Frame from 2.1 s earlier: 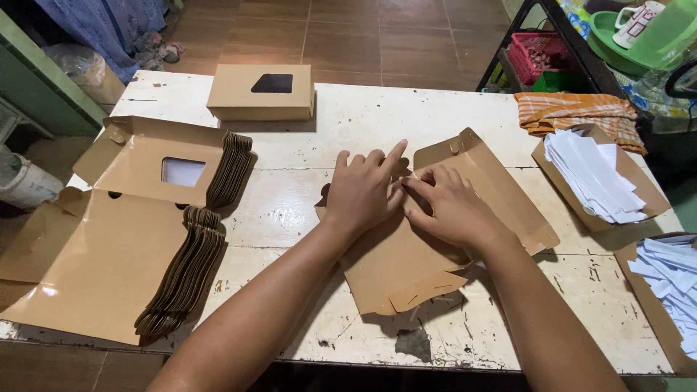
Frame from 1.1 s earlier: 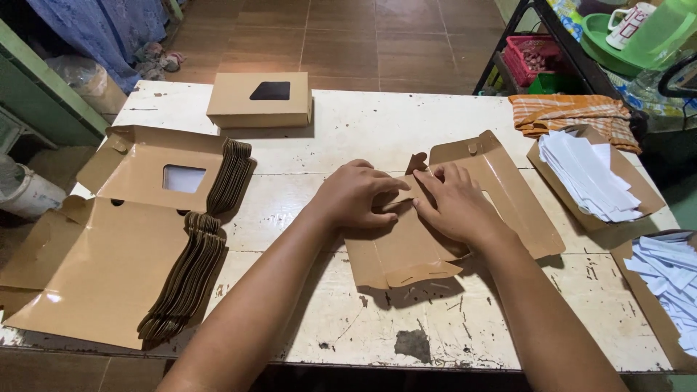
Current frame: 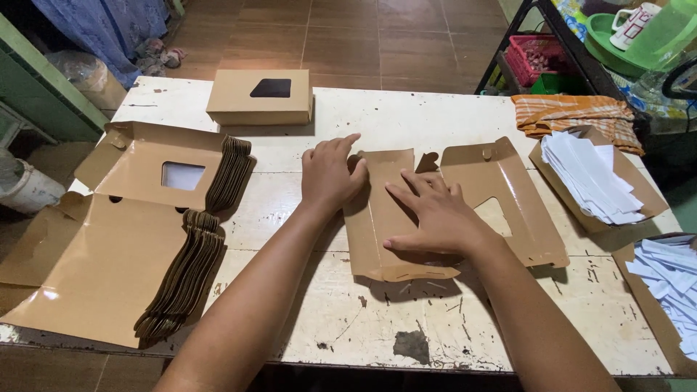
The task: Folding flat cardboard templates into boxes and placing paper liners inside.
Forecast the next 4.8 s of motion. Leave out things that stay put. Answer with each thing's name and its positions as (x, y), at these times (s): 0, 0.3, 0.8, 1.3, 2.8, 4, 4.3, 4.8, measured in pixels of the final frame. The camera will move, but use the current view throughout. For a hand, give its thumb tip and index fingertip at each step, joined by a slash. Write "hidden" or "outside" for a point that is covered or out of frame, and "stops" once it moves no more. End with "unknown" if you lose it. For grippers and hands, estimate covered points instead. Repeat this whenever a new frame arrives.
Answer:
brown cardboard box template with window: (450, 210) (457, 210) (459, 209) (459, 209) (455, 208) (406, 211) (395, 214) (392, 212)
left hand: (359, 165)/(358, 137) (361, 170)/(360, 158) (362, 189)/(367, 182) (364, 167)/(364, 165) (395, 199)/(400, 170) (383, 243)/(380, 199) (390, 223)/(369, 193) (393, 220)/(379, 165)
right hand: (385, 245)/(387, 189) (391, 239)/(397, 187) (395, 238)/(398, 189) (395, 246)/(397, 188) (421, 238)/(400, 189) (420, 251)/(416, 198) (440, 219)/(453, 162) (433, 212)/(443, 206)

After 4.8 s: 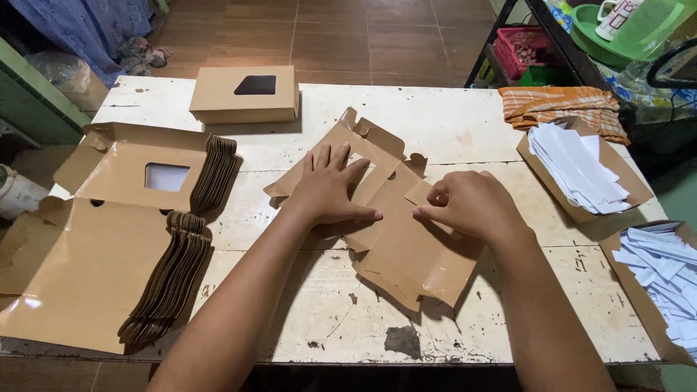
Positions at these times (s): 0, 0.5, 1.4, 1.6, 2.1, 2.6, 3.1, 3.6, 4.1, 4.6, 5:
brown cardboard box template with window: (381, 209) (385, 210) (385, 215) (386, 216) (385, 218) (388, 214) (376, 196) (376, 197) (372, 186) (361, 177) (362, 169)
left hand: (382, 218)/(368, 162) (382, 220)/(375, 163) (384, 208)/(380, 170) (385, 209)/(383, 171) (384, 215)/(384, 172) (382, 212)/(381, 168) (378, 192)/(365, 152) (378, 192)/(364, 152) (377, 192)/(363, 151) (350, 181)/(355, 150) (371, 179)/(362, 128)
right hand: (422, 209)/(433, 202) (452, 187)/(453, 173) (412, 198)/(419, 194) (412, 198)/(415, 179) (410, 198)/(404, 178) (448, 163)/(463, 162) (466, 157)/(482, 146) (423, 188)/(462, 177) (463, 140)/(482, 121) (399, 177)/(408, 138) (465, 140)/(458, 142)

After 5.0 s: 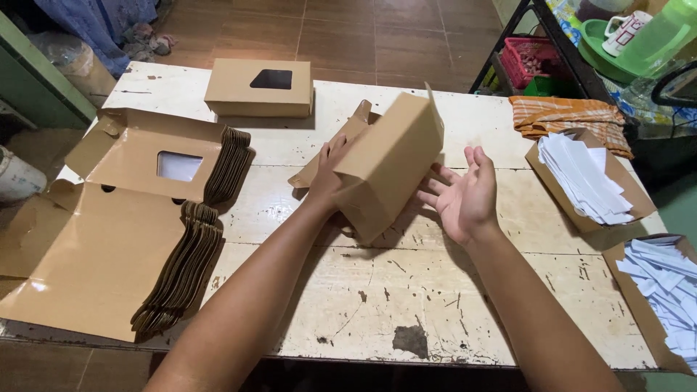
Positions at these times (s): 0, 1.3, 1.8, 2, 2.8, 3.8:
brown cardboard box template with window: (372, 169) (390, 187) (379, 205) (369, 203) (349, 204) (369, 203)
left hand: (381, 179)/(374, 128) (399, 233)/(405, 156) (422, 186)/(431, 146) (427, 171)/(431, 144) (413, 190)/(413, 179) (441, 179)/(442, 170)
right hand: (480, 145)/(469, 147) (476, 162)/(476, 145) (457, 158)/(450, 153) (452, 164)/(444, 155) (434, 186)/(427, 177) (481, 180)/(463, 186)

